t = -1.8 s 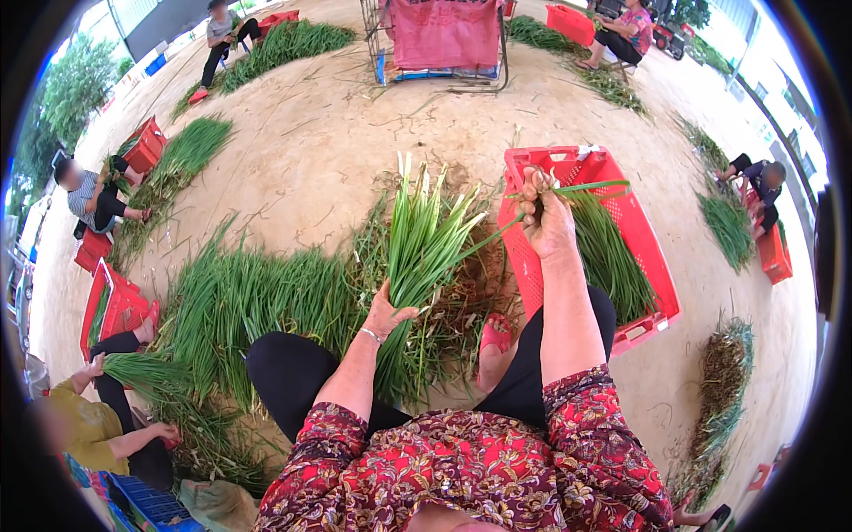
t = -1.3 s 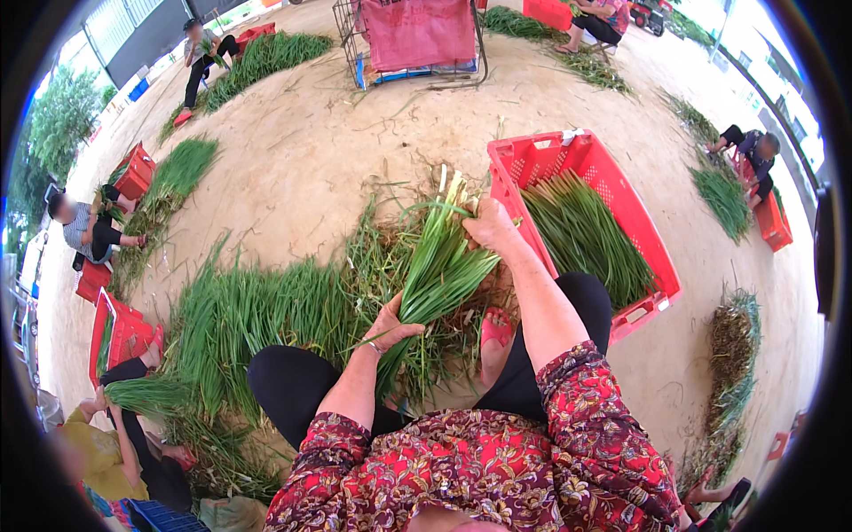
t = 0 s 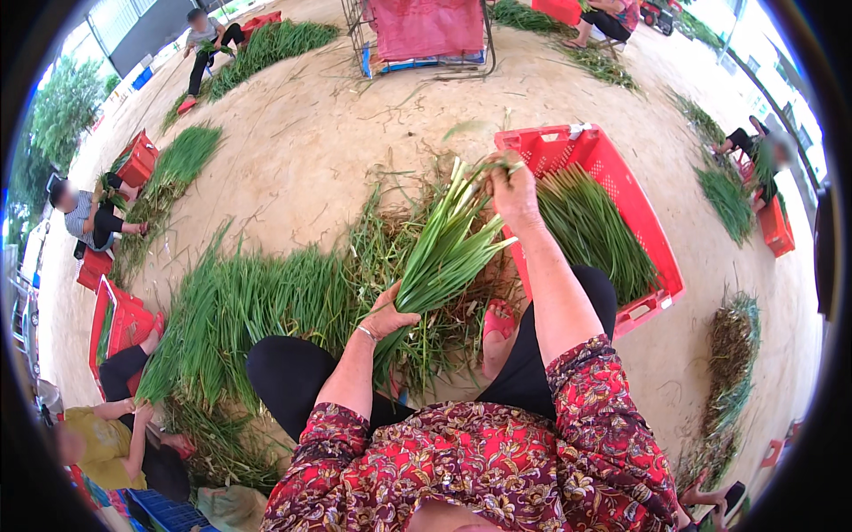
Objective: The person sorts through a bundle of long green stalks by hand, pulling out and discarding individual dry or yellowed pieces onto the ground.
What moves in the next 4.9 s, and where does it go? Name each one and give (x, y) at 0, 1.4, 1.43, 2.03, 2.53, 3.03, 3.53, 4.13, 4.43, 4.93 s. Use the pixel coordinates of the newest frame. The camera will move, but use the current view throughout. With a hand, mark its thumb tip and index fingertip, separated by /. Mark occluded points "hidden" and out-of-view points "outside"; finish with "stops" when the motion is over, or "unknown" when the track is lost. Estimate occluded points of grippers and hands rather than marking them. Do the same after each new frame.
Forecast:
bundle of long green stalks: (433, 263) (427, 275) (427, 276) (428, 276) (428, 275) (413, 268) (393, 262) (379, 247) (396, 246) (402, 243)
long yellowed green leaf: hidden hidden hidden hidden hidden (507, 165) (550, 173) hidden hidden hidden
left hand: (420, 319)/(415, 281) (417, 322)/(410, 283) (417, 322)/(409, 283) (418, 324)/(407, 284) (417, 325)/(408, 285) (410, 310)/(401, 276) (402, 301)/(390, 272) (394, 283)/(376, 256) (416, 291)/(394, 256) (426, 285)/(403, 249)
right hand: (492, 170)/(487, 166) (469, 234)/(455, 225) (469, 234)/(455, 225) (464, 235)/(455, 222) (456, 230)/(453, 216) (510, 164)/(503, 167) (628, 146)/(621, 136) (417, 243)/(426, 224) (411, 242)/(412, 234) (420, 248)/(418, 245)

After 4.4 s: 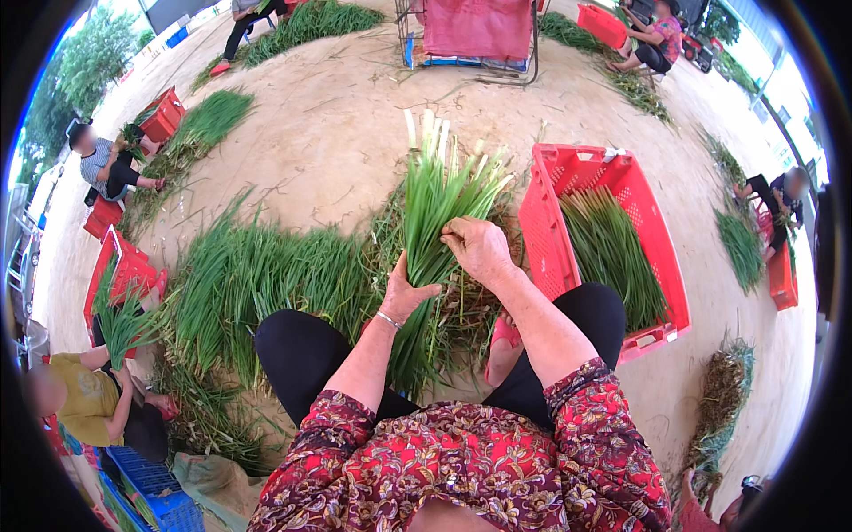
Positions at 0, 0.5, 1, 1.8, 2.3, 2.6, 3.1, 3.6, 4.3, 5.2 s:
bundle of long green stalks: (427, 239) (434, 238) (447, 240) (455, 235) (452, 237) (452, 241) (457, 253) (446, 247) stops
left hand: (440, 287)/(423, 249) (452, 283)/(433, 243) (466, 281)/(449, 243) (469, 282)/(454, 245) (462, 284)/(455, 256) (461, 290)/(451, 260) (457, 302)/(452, 269) (451, 296)/(440, 265) stops
right hand: (446, 238)/(448, 231) (456, 245)/(454, 242) (462, 247)/(462, 254) (471, 246)/(473, 246) (523, 227)/(520, 235) (564, 169)/(557, 175) (590, 158)/(576, 181) (517, 196)/(528, 206) (526, 195)/(528, 195) (502, 211)/(509, 212)

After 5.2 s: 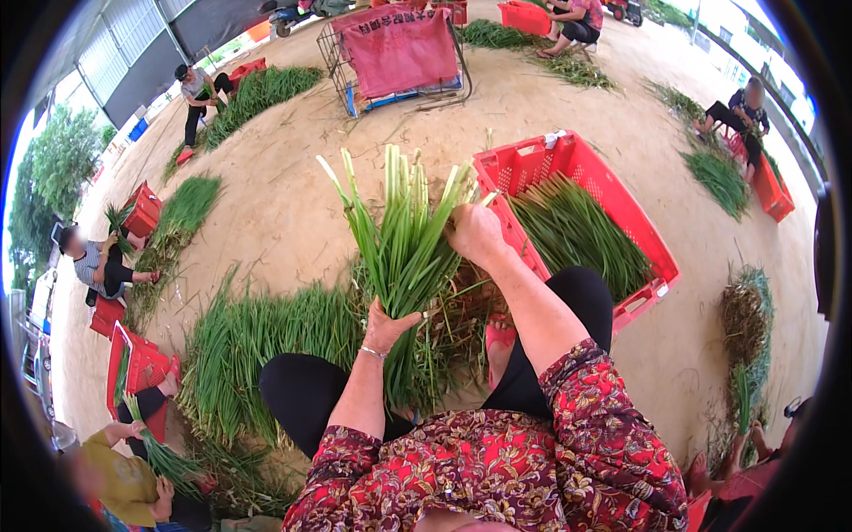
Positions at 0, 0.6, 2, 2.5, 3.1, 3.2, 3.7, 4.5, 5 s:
bundle of long green stalks: (402, 273) (397, 270) (380, 285) (381, 283) (375, 284) (373, 285) (379, 284) stops
left hand: (419, 314)/(402, 287) (416, 309)/(399, 281) (394, 327)/(381, 299) (392, 324)/(392, 304) (381, 319)/(394, 306) (377, 318)/(392, 306) (384, 322)/(399, 307) (391, 317)/(396, 305) (401, 322)/(401, 296)
right hand: (441, 228)/(450, 226) (426, 250)/(429, 240) (501, 165)/(494, 173) (444, 200)/(446, 204) (518, 157)/(518, 170) (543, 148)/(541, 166) (439, 215)/(437, 213) (437, 201)/(445, 211) (418, 307)/(418, 304)

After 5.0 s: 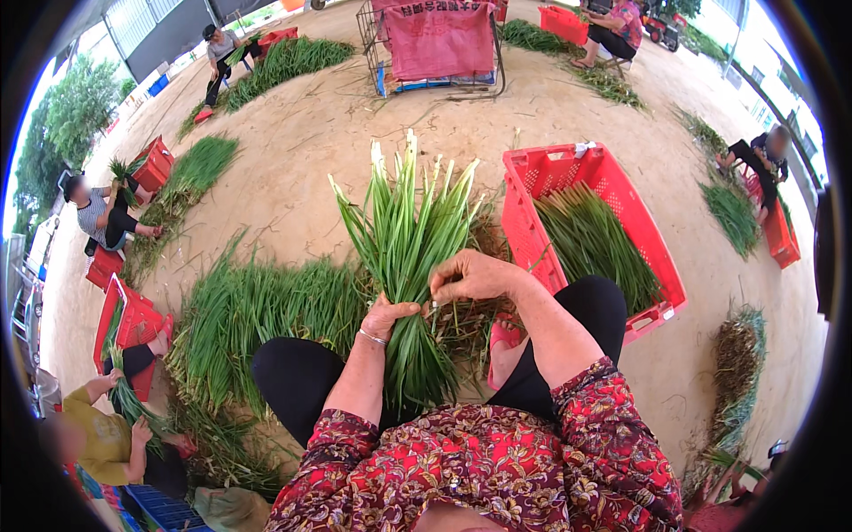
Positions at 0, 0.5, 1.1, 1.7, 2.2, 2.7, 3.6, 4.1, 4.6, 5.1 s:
bundle of long green stalks: (405, 266) (409, 268) (405, 267) (399, 267) (394, 264) (393, 265) (383, 271) stops
small dry leaf scrap: hidden hidden hidden hidden hidden (430, 298) (474, 265) hidden hidden hidden
left hand: (418, 309)/(420, 282) (423, 309)/(424, 285) (421, 308)/(422, 282) (411, 301)/(417, 282) (400, 294)/(412, 274) (395, 291)/(415, 277) (380, 281)/(406, 273) (383, 280)/(403, 260) (387, 278)/(403, 263) (389, 279)/(406, 242)
right hand: (439, 295)/(439, 292) (448, 238)/(450, 237) (450, 231)/(447, 227) (458, 244)/(462, 250) (426, 256)/(428, 241) (430, 287)/(432, 286) (505, 273)/(498, 265) (492, 352)/(489, 344) (409, 299)/(411, 272) (416, 294)/(421, 291)

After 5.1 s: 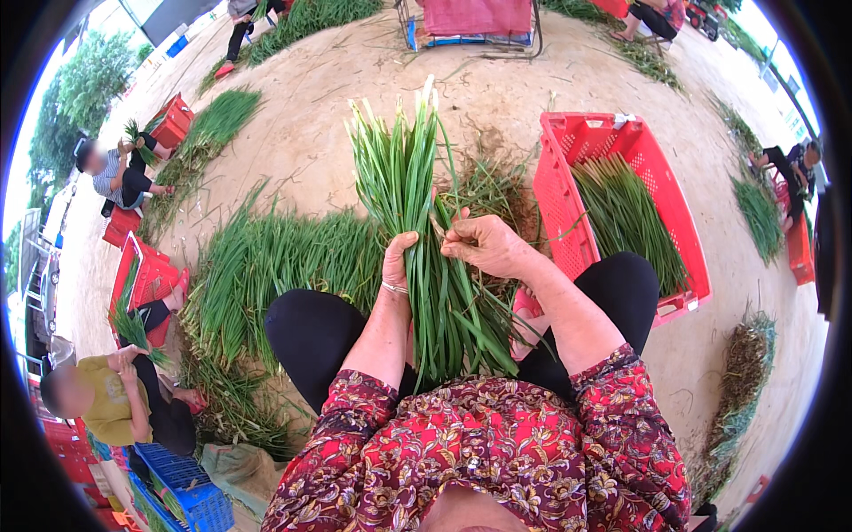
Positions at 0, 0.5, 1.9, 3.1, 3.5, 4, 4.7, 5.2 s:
bundle of long green stalks: (415, 226) (416, 227) (393, 215) (488, 218) (462, 217) (454, 220) (455, 225) (445, 221)
left hand: (417, 236)/(437, 197) (416, 236)/(433, 207) (416, 239)/(411, 203) (489, 274)/(481, 212) (443, 265)/(439, 214) (473, 278)/(478, 238) (471, 285)/(478, 264) (465, 272)/(466, 259)
right hand: (445, 253)/(451, 251) (435, 250)/(440, 236) (515, 216)/(520, 207) (490, 208)/(467, 206) (473, 215)/(445, 209) (496, 173)/(500, 142) (493, 205)/(496, 204) (510, 219)/(511, 208)

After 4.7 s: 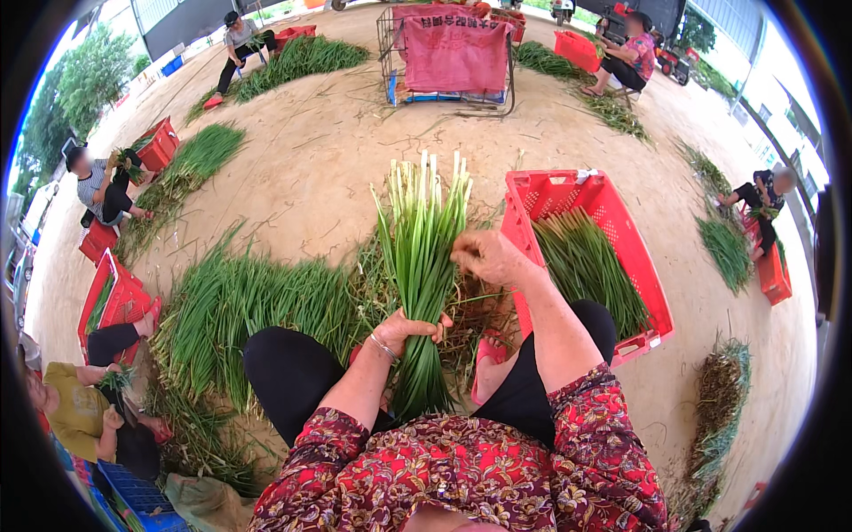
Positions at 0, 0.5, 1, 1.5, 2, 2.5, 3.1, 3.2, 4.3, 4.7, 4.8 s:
left hand: (435, 332)/(442, 313) (430, 320)/(431, 308) (435, 333)/(437, 316) (422, 329)/(427, 320) (430, 335)/(432, 323) (420, 327)/(427, 318) (416, 339)/(418, 335) (415, 338)/(417, 334) (423, 338)/(428, 321) stops
right hand: (457, 258)/(460, 258) (472, 271)/(473, 262) (464, 236)/(474, 235) (466, 262)/(468, 265) (468, 229)/(472, 220) (469, 249)/(471, 247) (517, 181)/(518, 182) (528, 177)/(529, 179) (474, 227)/(474, 221) (482, 229)/(484, 228) (480, 223)/(480, 224)

